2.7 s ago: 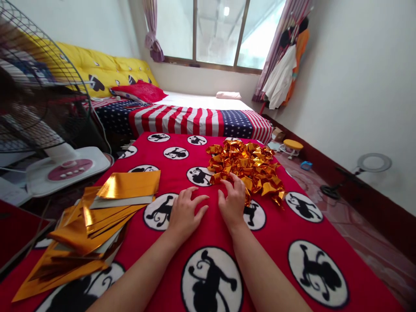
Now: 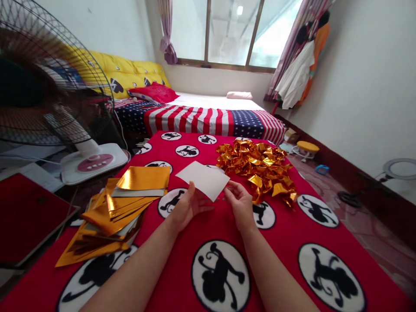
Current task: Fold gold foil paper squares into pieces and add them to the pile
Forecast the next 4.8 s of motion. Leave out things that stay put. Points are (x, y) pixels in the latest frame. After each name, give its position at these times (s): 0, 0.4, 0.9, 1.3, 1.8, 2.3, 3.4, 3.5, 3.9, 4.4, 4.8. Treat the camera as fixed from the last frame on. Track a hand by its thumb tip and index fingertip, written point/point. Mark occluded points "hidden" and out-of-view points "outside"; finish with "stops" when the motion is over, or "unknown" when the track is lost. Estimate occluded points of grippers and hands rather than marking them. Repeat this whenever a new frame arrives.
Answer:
gold foil paper square with white back: (203, 179) (207, 180) (205, 179) (211, 184) (210, 190) (211, 186) (210, 193) (210, 193) (211, 195) stops
left hand: (196, 182)/(212, 185) (200, 198)/(207, 199) (203, 199)/(206, 180) (206, 194)/(206, 186) (205, 196)/(196, 205) (207, 194)/(204, 187) (204, 189)/(203, 190) (203, 189)/(202, 192) (203, 190)/(202, 197) (202, 188)/(196, 201) (200, 187)/(199, 189)
right hand: (224, 187)/(226, 182) (223, 186)/(224, 182) (211, 195)/(214, 181) (224, 192)/(231, 176) (218, 194)/(218, 199) (219, 191)/(224, 194) (219, 191)/(216, 195) (218, 191)/(215, 195) (221, 189)/(220, 196) (222, 189)/(226, 201) (222, 189)/(223, 197)

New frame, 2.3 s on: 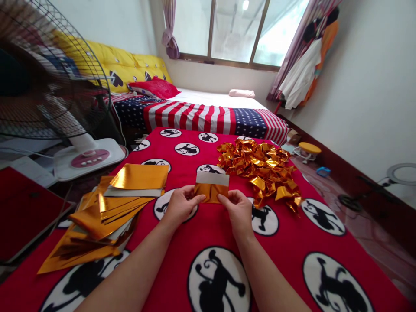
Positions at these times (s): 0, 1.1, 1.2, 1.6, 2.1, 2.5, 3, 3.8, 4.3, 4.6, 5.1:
gold foil paper square with white back: (212, 188) (211, 196) (211, 196) (211, 198) (212, 200) (211, 201) (211, 201) (211, 202) (207, 205) stops
left hand: (207, 197)/(204, 189) (204, 192)/(202, 193) (203, 191)/(201, 194) (203, 192)/(202, 199) (202, 191)/(196, 204) (200, 190)/(198, 191) (199, 190)/(199, 193) (198, 191)/(197, 196) (195, 195)/(195, 198) (196, 196)/(194, 193) (204, 206)/(203, 199)
right hand: (220, 194)/(225, 197) (220, 194)/(217, 198) (220, 195)/(216, 198) (223, 192)/(221, 200) (223, 192)/(227, 205) (224, 192)/(224, 200) (226, 191)/(225, 201) (225, 192)/(224, 203) (220, 197)/(221, 204) stops

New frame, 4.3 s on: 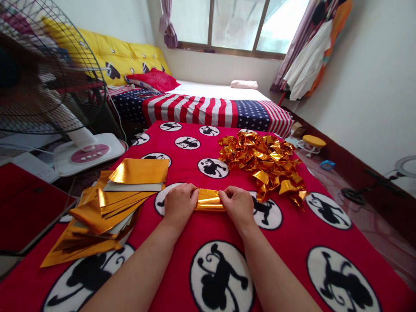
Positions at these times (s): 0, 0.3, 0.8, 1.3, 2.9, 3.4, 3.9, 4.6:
left hand: (197, 190)/(196, 192) (197, 190)/(195, 187) (206, 200)/(205, 193) (206, 207)/(204, 193) (245, 228)/(242, 195) (208, 203)/(210, 186) (205, 201)/(209, 187) (195, 193)/(194, 179)
right hand: (222, 191)/(223, 198) (221, 192)/(223, 199) (221, 193)/(224, 200) (220, 182)/(223, 180) (211, 217)/(208, 195) (211, 214)/(215, 193) (191, 226)/(206, 194) (210, 217)/(219, 194)

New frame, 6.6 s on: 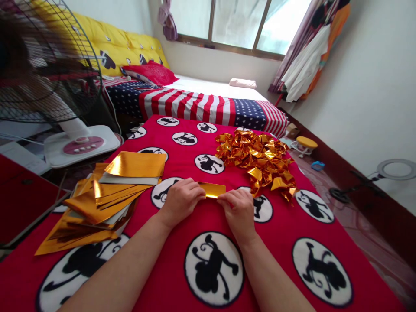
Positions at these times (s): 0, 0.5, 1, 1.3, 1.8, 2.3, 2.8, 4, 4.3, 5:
left hand: (205, 195)/(202, 197) (193, 188)/(193, 191) (209, 199)/(218, 195) (203, 190)/(208, 192) (202, 195)/(207, 197) (207, 200)/(211, 201) (204, 196)/(209, 191) (199, 183)/(195, 168) (199, 184)/(195, 169) (198, 190)/(209, 183)
right hand: (220, 198)/(219, 200) (224, 199)/(222, 201) (220, 199)/(217, 199) (219, 201)/(215, 190) (219, 199)/(214, 200) (224, 201)/(217, 198) (218, 204)/(211, 209) (226, 194)/(230, 182) (228, 197)/(221, 190) (226, 199)/(220, 197)

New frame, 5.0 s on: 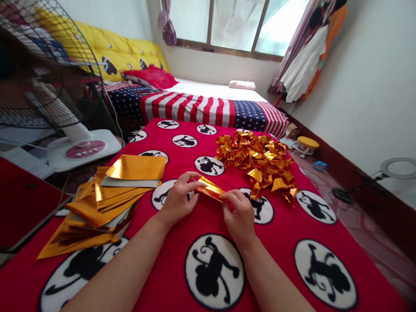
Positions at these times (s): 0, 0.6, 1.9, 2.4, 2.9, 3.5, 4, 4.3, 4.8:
left hand: (197, 192)/(208, 185) (195, 192)/(201, 193) (206, 200)/(210, 196) (205, 204)/(204, 181) (205, 206)/(206, 185) (194, 197)/(206, 197) (187, 188)/(200, 186) stops
right hand: (226, 201)/(220, 199) (214, 209)/(209, 210) (214, 204)/(208, 192) (222, 199)/(230, 184) (227, 200)/(231, 180) (230, 206)/(224, 202) (232, 204)/(219, 199) (235, 204)/(222, 189) (234, 199)/(222, 190)

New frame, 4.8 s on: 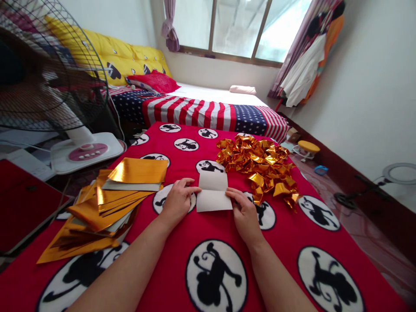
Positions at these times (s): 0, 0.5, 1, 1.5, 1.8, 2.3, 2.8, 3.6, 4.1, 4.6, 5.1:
left hand: (189, 192)/(202, 190) (190, 192)/(202, 190) (186, 193)/(200, 190) (186, 193)/(200, 190) (188, 193)/(201, 191) (197, 199)/(208, 202) (202, 197)/(203, 203) (200, 194)/(201, 201) (199, 195)/(198, 201) stops
right hand: (236, 204)/(224, 195) (231, 204)/(223, 201) (239, 206)/(226, 195) (234, 208)/(229, 191) (232, 205)/(222, 199) (234, 209)/(223, 201) (226, 200)/(224, 204) (228, 197)/(228, 202) stops

